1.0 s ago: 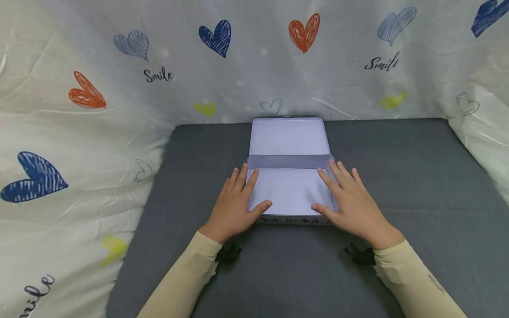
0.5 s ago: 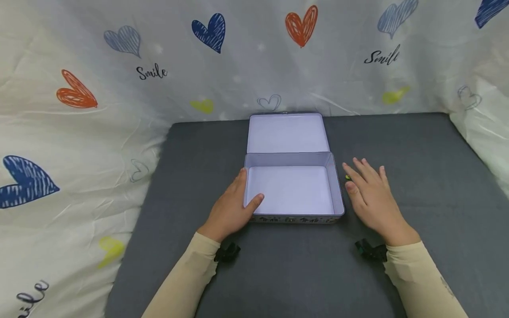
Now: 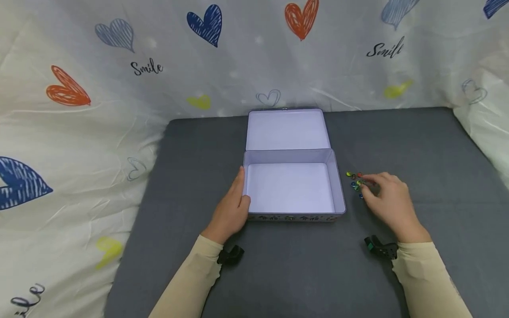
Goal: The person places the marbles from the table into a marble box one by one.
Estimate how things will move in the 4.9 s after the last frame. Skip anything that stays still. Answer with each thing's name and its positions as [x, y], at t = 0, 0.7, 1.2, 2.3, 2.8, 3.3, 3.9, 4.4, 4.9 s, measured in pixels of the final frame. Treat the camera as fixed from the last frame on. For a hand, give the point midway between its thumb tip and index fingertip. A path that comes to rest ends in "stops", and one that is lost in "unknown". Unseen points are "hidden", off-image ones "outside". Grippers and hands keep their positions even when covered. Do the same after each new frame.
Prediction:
blue glass marble: [361, 196] [360, 193] [358, 195] [327, 156] [285, 147] [256, 152] [253, 162] [253, 171] [253, 175]
right hand: [361, 184] [359, 196] [358, 196] [330, 159] [288, 151] [261, 156] [256, 167] [257, 176] [258, 177]

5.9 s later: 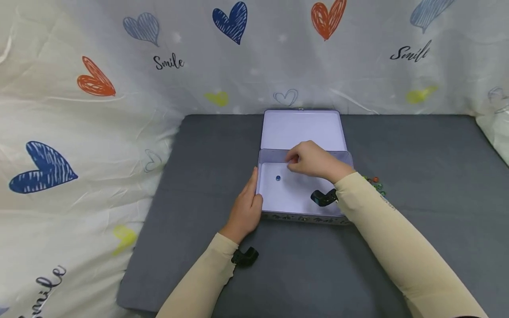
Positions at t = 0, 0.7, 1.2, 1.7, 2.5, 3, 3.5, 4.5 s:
blue glass marble: [368, 188] [368, 188] [368, 188] [368, 188] [368, 188] [367, 187] [364, 182] [347, 152]
right hand: [286, 164] [329, 160] [356, 165] [364, 173] [366, 188] [366, 189] [364, 184] [346, 155]

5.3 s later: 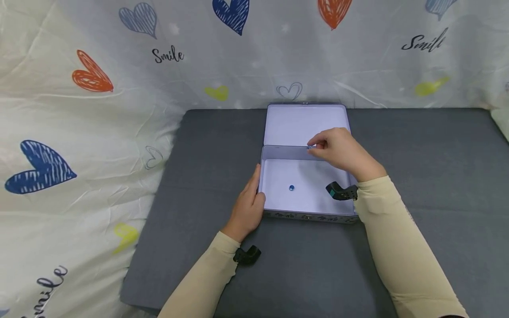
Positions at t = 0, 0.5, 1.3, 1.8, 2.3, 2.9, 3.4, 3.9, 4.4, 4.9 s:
blue glass marble: [309, 147] [296, 153] [295, 163] [296, 172] [295, 173] [291, 177] stops
right hand: [308, 150] [295, 157] [293, 165] [295, 173] [294, 175] [293, 170] [296, 166] [312, 163] [331, 167] [352, 166]

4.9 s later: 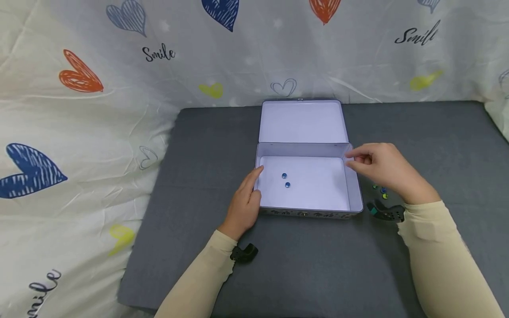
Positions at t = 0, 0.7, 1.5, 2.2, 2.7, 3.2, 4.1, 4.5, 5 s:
blue glass marble: [383, 190] [383, 190] [383, 190] [383, 189] [381, 188] [377, 181] [355, 152] [329, 153] [304, 151]
right hand: [346, 162] [370, 169] [385, 189] [384, 193] [382, 192] [378, 184] [354, 156] [328, 156] [304, 154]

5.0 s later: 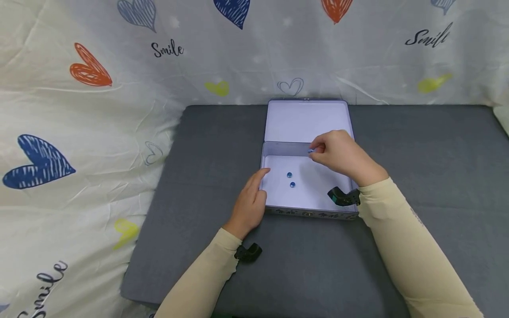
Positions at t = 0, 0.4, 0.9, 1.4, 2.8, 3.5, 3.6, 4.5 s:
blue glass marble: [311, 151] [296, 152] [295, 164] [296, 175] stops
right hand: [310, 154] [295, 155] [295, 167] [296, 177] [315, 162] [346, 159] [350, 159] [365, 165]

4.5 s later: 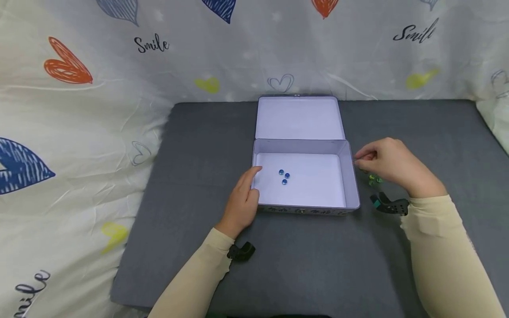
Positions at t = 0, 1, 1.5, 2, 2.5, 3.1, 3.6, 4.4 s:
teal green glass marble: [371, 183] [371, 183] [368, 184] [363, 179] [360, 166] [347, 152] [323, 152] [291, 155]
right hand: [356, 161] [373, 182] [369, 184] [364, 180] [360, 167] [346, 154] [324, 155] [290, 158]

